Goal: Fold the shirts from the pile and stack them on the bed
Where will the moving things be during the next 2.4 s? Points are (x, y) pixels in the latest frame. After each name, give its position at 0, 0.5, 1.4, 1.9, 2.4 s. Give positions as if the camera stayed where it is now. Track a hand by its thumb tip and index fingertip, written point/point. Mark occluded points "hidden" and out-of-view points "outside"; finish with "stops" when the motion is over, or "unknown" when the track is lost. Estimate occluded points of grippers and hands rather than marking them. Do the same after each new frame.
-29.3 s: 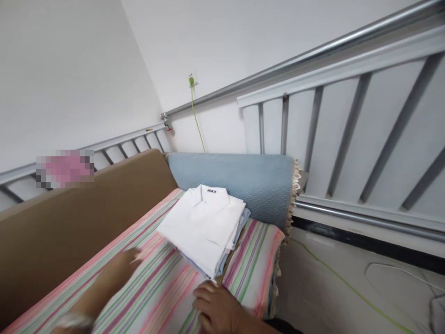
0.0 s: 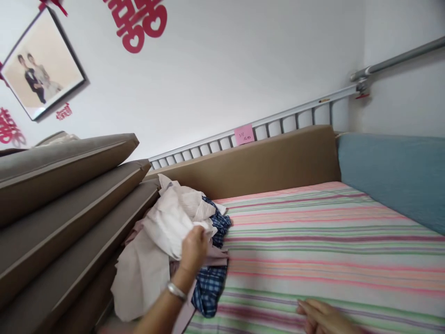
white pinstriped shirt: (177, 218) (261, 276) (285, 292) (226, 280) (216, 319)
left hand: (203, 233)/(205, 235) (305, 323)/(313, 320) (244, 218)/(242, 218) (155, 262)/(157, 258) unknown
right hand: (290, 296)/(295, 312) outside (366, 330)/(330, 306) outside/(275, 315) outside

